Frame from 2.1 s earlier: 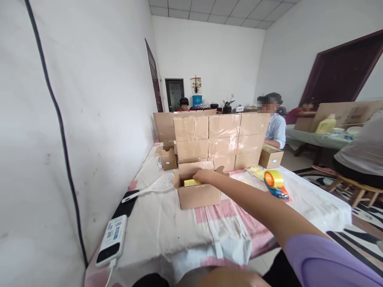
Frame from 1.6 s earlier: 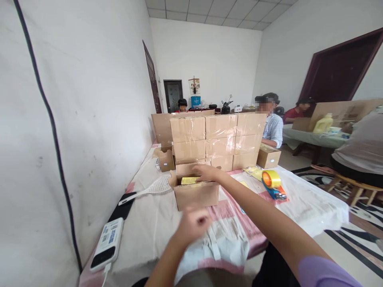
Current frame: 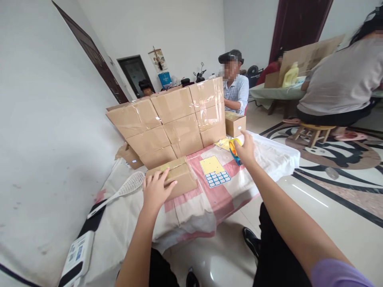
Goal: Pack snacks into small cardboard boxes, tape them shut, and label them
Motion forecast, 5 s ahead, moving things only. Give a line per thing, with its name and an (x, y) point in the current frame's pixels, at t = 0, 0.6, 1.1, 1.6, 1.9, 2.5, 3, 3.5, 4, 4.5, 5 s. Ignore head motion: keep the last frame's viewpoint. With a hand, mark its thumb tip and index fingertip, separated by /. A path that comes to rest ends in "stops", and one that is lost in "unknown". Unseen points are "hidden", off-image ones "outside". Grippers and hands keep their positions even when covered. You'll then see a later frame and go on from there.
tape dispenser with yellow tape roll: (236, 150) (236, 153) (219, 163) (219, 164) (222, 160) (221, 157) (225, 157) (229, 157) (230, 160) (229, 159) (229, 157)
left hand: (174, 181)/(168, 169) (178, 181)/(173, 168) (183, 178)/(179, 166) (209, 173)/(209, 176) (216, 171)/(215, 172) (221, 165)/(219, 174) (227, 171)/(222, 180) (229, 176)/(224, 187) (231, 180)/(227, 186) (229, 180)/(225, 181) (231, 187)/(224, 188)
right hand: (239, 140)/(244, 130) (231, 151)/(235, 151) (214, 158)/(215, 159) (217, 157)/(215, 157) (222, 154)/(219, 157) (225, 149)/(222, 157) (234, 142)/(226, 148) (239, 142)/(230, 149) (239, 144)/(232, 153) (239, 143)/(230, 150) (236, 145)/(230, 153)

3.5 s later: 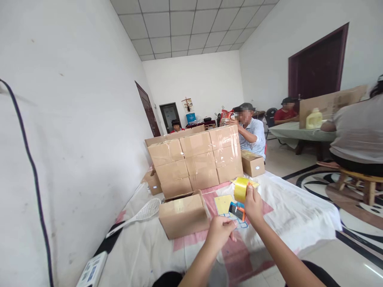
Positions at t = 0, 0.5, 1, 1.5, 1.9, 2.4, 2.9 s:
tape dispenser with yellow tape roll: (240, 199) (241, 202) (240, 201) (240, 198) (241, 199) (241, 200) (233, 202)
left hand: (240, 219)/(235, 231) (242, 223)/(240, 232) (240, 224)/(238, 225) (242, 232)/(236, 234) (241, 230)/(235, 228) (243, 238)/(237, 248) (238, 227)/(238, 235)
right hand: (250, 184)/(243, 190) (250, 187)/(244, 195) (250, 186)/(243, 191) (247, 187)/(242, 194) (250, 186)/(243, 190) (249, 186)/(243, 191) (240, 187)/(234, 194)

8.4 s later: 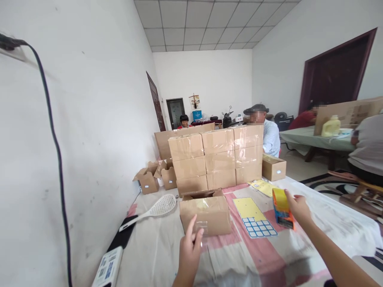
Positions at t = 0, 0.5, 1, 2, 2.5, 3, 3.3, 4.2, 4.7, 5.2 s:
small cardboard box with yellowish tape patch: (205, 214) (205, 214) (205, 214) (210, 214) (208, 215) (207, 215) (207, 215) (209, 214) (210, 215) (212, 224)
strip of clear tape: (202, 226) (222, 234) (220, 219) (212, 202) (210, 204) (211, 203) (210, 204) (212, 204) (212, 205) (217, 218)
left hand: (201, 229)/(195, 217) (219, 239)/(218, 224) (203, 225)/(202, 214) (204, 218)/(200, 206) (204, 217)/(200, 206) (204, 218)/(200, 205) (204, 218)/(200, 205) (204, 218)/(199, 206) (205, 218)/(200, 207) (200, 227)/(200, 213)
right hand: (285, 188)/(289, 195) (226, 240)/(224, 241) (239, 216)/(240, 225) (220, 190)/(222, 197) (217, 197)/(219, 203) (217, 196)/(217, 201) (216, 200)/(217, 203) (228, 207)/(223, 200) (221, 213)/(215, 201) (239, 251)/(231, 202)

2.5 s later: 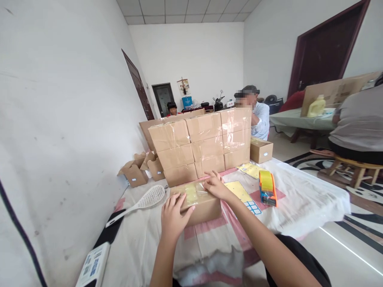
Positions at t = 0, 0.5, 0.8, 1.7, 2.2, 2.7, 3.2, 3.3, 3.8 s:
small cardboard box with yellowish tape patch: (195, 203) (194, 202) (194, 203) (196, 202) (197, 203) (199, 210) (268, 151) (304, 149) (266, 152)
strip of clear tape: (197, 191) (197, 191) (196, 192) (198, 192) (198, 192) (203, 205) (277, 141) (314, 140) hidden
left hand: (190, 205)/(186, 194) (190, 206)/(186, 194) (190, 206)/(186, 194) (190, 206)/(186, 195) (191, 206)/(186, 196) (186, 215)/(186, 202) (189, 205)/(186, 194) (193, 206)/(192, 197) (211, 214)/(211, 206)
right hand: (204, 185)/(205, 190) (203, 184)/(204, 188) (203, 187)/(204, 190) (214, 194)/(209, 187) (206, 200)/(202, 188) (223, 234)/(217, 188) (282, 173)/(301, 154) (306, 169)/(333, 154) (267, 157)/(279, 149)

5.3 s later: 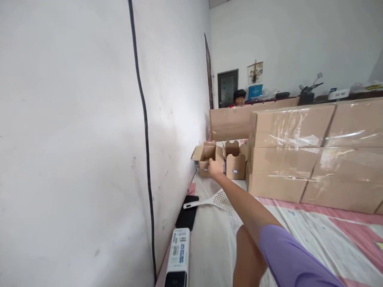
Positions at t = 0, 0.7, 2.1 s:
long open cardboard box: (208, 159) hidden (350, 240)
left hand: (267, 235)/(269, 238) (248, 233)/(248, 233) (212, 209)/(202, 208)

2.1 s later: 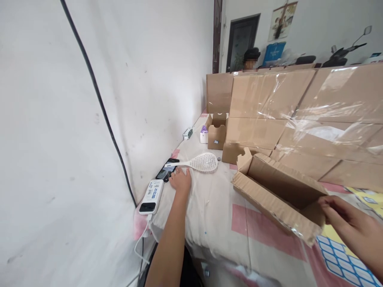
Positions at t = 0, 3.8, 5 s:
left hand: (187, 169)/(180, 168) (187, 169)/(175, 169) (175, 169)/(172, 169)

